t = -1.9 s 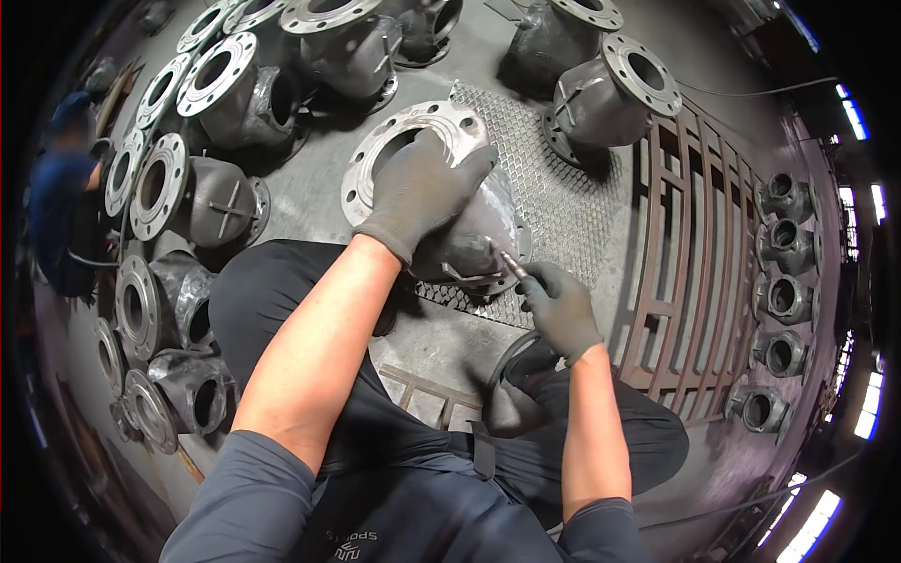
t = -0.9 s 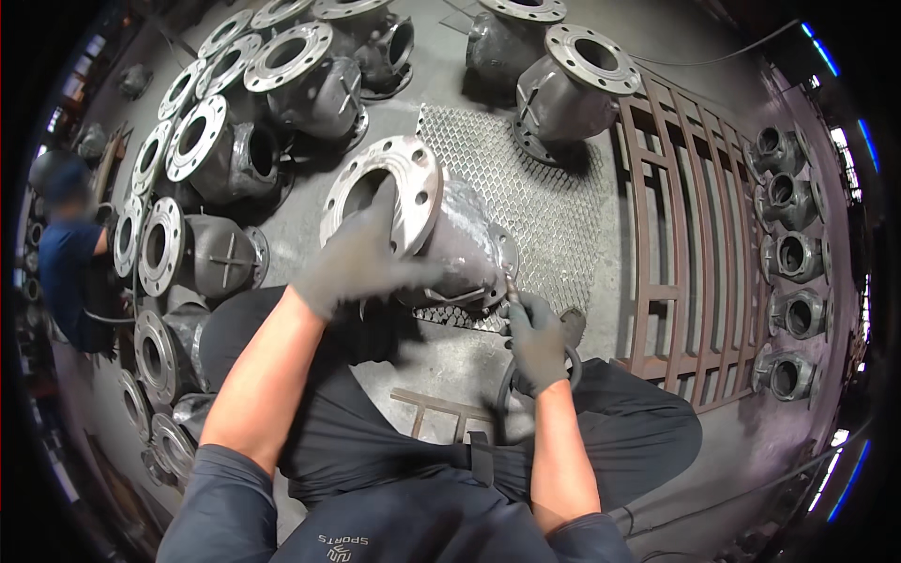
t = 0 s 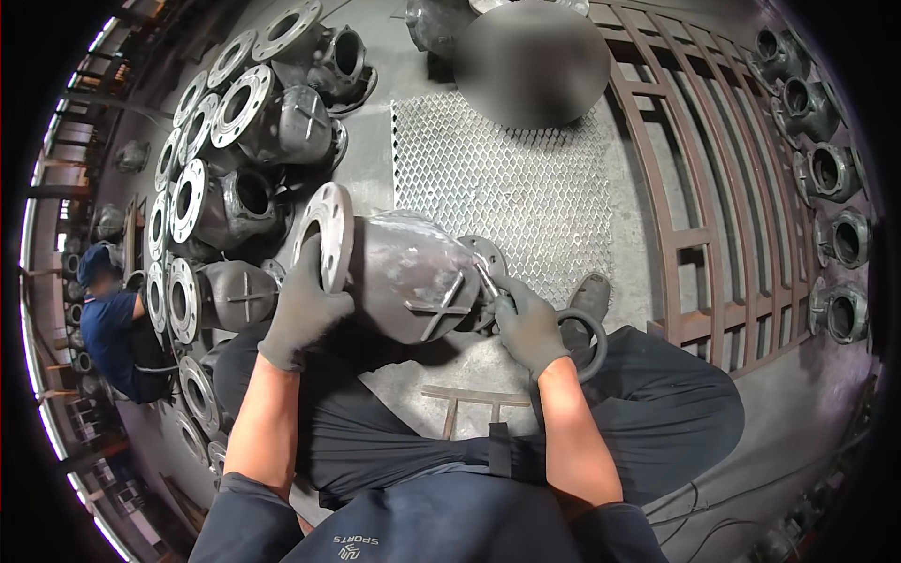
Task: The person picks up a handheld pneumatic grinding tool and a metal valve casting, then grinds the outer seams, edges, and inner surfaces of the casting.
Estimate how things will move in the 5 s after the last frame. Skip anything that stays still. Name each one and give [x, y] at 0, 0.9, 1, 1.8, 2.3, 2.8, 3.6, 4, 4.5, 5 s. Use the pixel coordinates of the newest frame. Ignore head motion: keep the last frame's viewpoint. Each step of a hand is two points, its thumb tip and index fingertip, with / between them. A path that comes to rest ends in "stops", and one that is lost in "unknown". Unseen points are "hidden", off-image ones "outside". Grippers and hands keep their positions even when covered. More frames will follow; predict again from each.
handheld pneumatic grinder with hose: [497, 289] [456, 316] [461, 315] [484, 298] [468, 277] [475, 285] [470, 293] [484, 298] [485, 288] [488, 289]
left hand: [349, 297]/[337, 241] [348, 296]/[325, 255] [357, 295]/[330, 257] [339, 285]/[324, 251] [330, 288]/[321, 257] [332, 289]/[321, 254] [331, 288]/[321, 260] [329, 278]/[320, 251] [324, 269]/[319, 248] [327, 268]/[319, 245]
right hand: [502, 299]/[500, 276] [456, 325]/[455, 293] [458, 322]/[458, 289] [481, 304]/[482, 284] [471, 283]/[471, 258] [471, 288]/[474, 264] [468, 306]/[468, 288] [479, 309]/[481, 289] [484, 297]/[485, 276] [490, 301]/[488, 279]

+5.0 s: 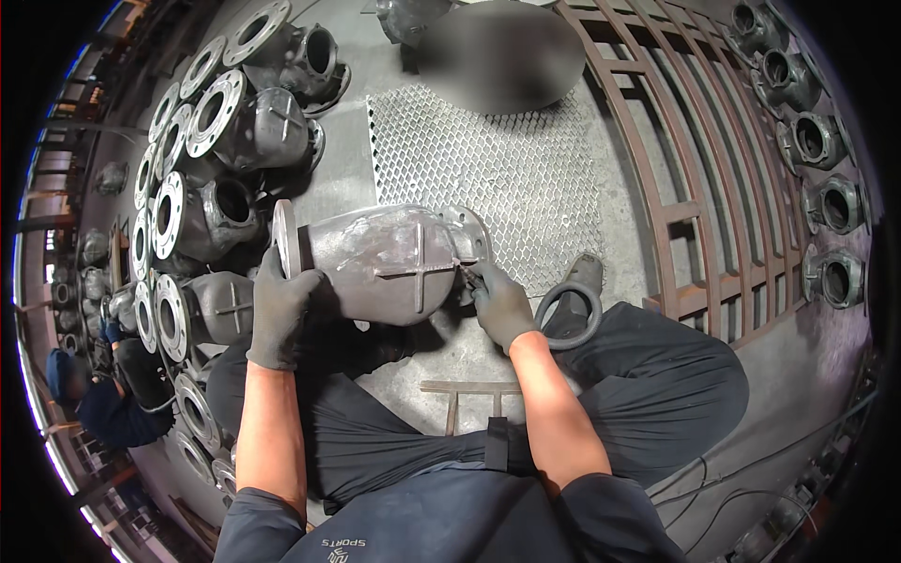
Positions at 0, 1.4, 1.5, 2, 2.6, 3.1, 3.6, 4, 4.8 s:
gray flanged metal valve casting: [380, 263] [381, 258] [378, 259] [381, 269] [386, 271] [390, 271] [387, 249] [387, 235] [375, 237]
handheld pneumatic grinder with hose: [476, 279] [484, 284] [485, 269] [475, 231] [471, 234] [480, 246] [506, 252] [493, 258] [480, 258]
left hand: [310, 272]/[300, 248] [314, 268]/[303, 254] [313, 276]/[302, 261] [328, 301]/[305, 273] [342, 314]/[308, 271] [340, 311]/[309, 267] [335, 253]/[315, 238] [323, 217]/[315, 227] [312, 219]/[309, 226]
right hand: [479, 291]/[476, 268] [484, 291]/[482, 278] [486, 273]/[488, 256] [480, 239]/[478, 239] [475, 239]/[479, 241] [479, 248]/[479, 249] [501, 255]/[502, 245] [474, 253]/[491, 257] [467, 251]/[486, 253]

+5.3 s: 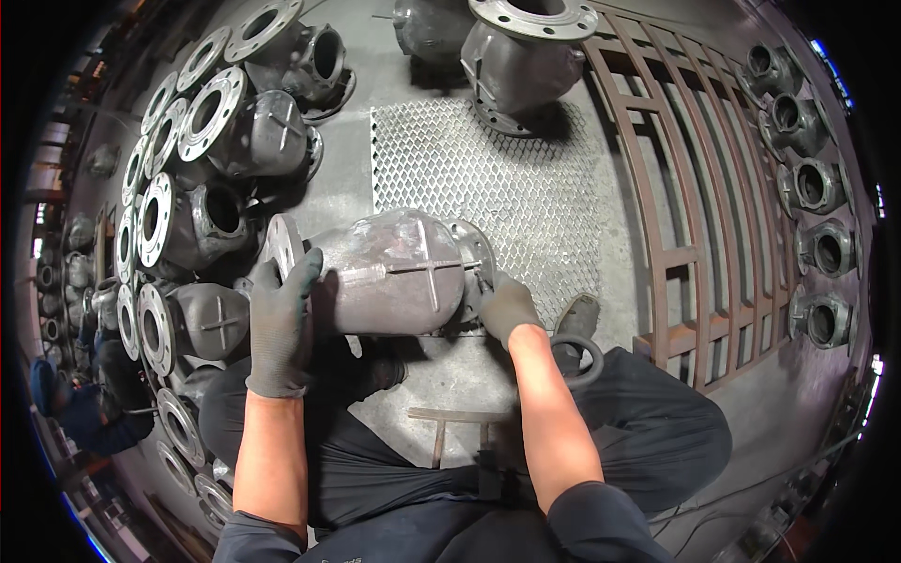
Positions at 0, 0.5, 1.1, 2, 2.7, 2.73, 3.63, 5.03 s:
gray flanged metal valve casting: [383, 274] [382, 274] [373, 277] [387, 283] [367, 296] [363, 295] [359, 299] [372, 295]
handheld pneumatic grinder with hose: [487, 289] [496, 269] [455, 275] [495, 304] [471, 314] [468, 312] [459, 269] [426, 323]
left hand: [317, 260]/[308, 262] [315, 256]/[313, 259] [327, 261]/[317, 255] [372, 360]/[324, 290] [291, 314]/[286, 292] [285, 314]/[281, 295] [304, 325]/[293, 300] [304, 278]/[305, 288]
right hand: [473, 282]/[488, 287] [499, 275]/[498, 275] [464, 278]/[449, 246] [495, 311]/[494, 292] [475, 325]/[473, 298] [470, 321]/[469, 293] [463, 277]/[458, 260] [428, 344]/[431, 300]

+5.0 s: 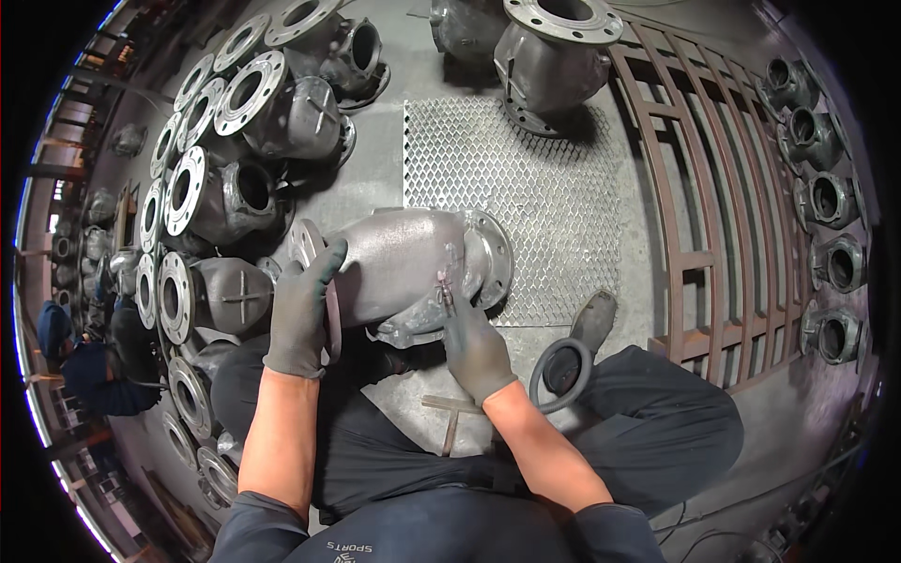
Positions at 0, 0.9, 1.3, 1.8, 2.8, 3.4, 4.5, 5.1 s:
gray flanged metal valve casting: [401, 270] [399, 260] [399, 260] [402, 258] hidden [398, 259] [394, 255] [397, 249]
handheld pneumatic grinder with hose: [450, 305] [467, 266] [465, 283] [474, 284] [478, 285] [472, 292] [481, 290] [481, 295]
left hand: [337, 247]/[335, 261] [330, 230]/[334, 253] [335, 233]/[336, 256] [332, 226]/[341, 241] unknown
right hand: [451, 327]/[457, 283] [465, 272]/[466, 247] [468, 296]/[467, 268] [476, 298]/[475, 273] [479, 288]/[474, 276] [471, 299]/[468, 291] [476, 303]/[475, 286] [482, 304]/[480, 283]

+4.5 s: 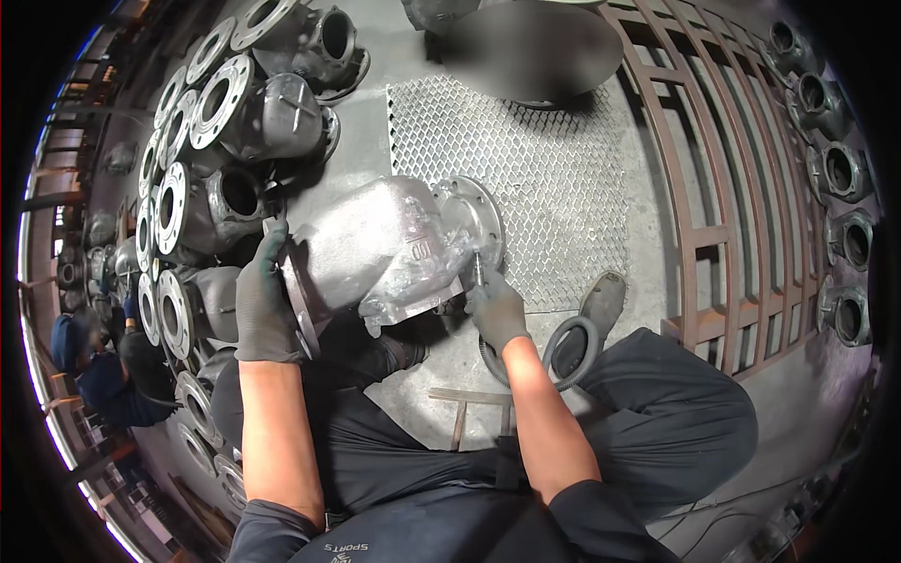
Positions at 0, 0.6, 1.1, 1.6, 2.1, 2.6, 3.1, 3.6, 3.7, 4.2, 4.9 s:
gray flanged metal valve casting: [377, 253] [378, 249] [370, 251] [369, 249] [370, 250] [367, 251] [364, 253] [367, 252] [365, 254] [362, 255] [356, 254]
handheld pneumatic grinder with hose: [480, 277] [477, 286] [474, 277] [464, 279] [464, 278] [449, 282] [449, 294] [442, 313] [449, 297] [438, 303] [439, 282]
left hand: [274, 224]/[289, 223] [287, 220]/[299, 227] [294, 215]/[307, 226] [299, 216]/[311, 228] [300, 214]/[312, 223] [301, 212]/[314, 222] [300, 210]/[308, 218] [304, 211]/[309, 216] [305, 211]/[311, 216] [304, 212]/[320, 214] [320, 215]/[328, 221]
right hand: [475, 292]/[474, 273] [478, 296]/[475, 272] [480, 290]/[473, 269] [471, 291]/[465, 271] [473, 290]/[463, 268] [461, 305]/[456, 270] [457, 316]/[448, 273] [443, 329]/[449, 294] [447, 326]/[452, 286] [447, 326]/[443, 284] [459, 291]/[447, 281]

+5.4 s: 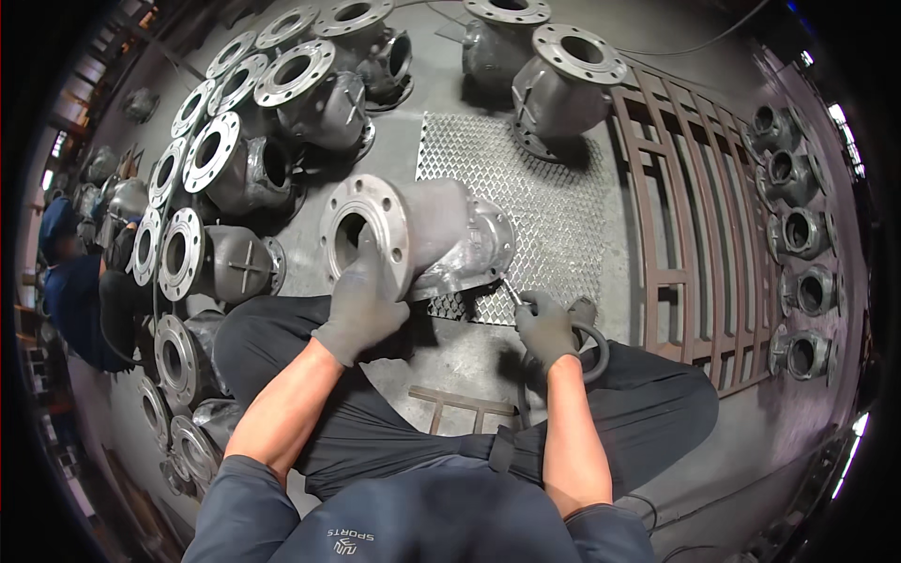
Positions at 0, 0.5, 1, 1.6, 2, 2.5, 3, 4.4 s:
gray flanged metal valve casting: [420, 236] [402, 277] [407, 274] [407, 273] [406, 271] [408, 266] stops
handheld pneumatic grinder with hose: [518, 301] [504, 312] [498, 311] [502, 316] [501, 320] [537, 308] [514, 306] [527, 298]
left hand: [393, 303]/[364, 231] [338, 299]/[330, 258] [352, 301]/[341, 256] [358, 293]/[345, 251] [363, 288]/[348, 249] [355, 273]/[343, 249] [337, 273]/[333, 242] [332, 249]/[331, 235]
right hand: [523, 308]/[524, 297] [508, 318]/[507, 302] [498, 319]/[496, 303] [501, 321]/[497, 317] [501, 324]/[494, 310] [540, 312]/[533, 303] [523, 310]/[507, 304] [528, 303]/[522, 293]

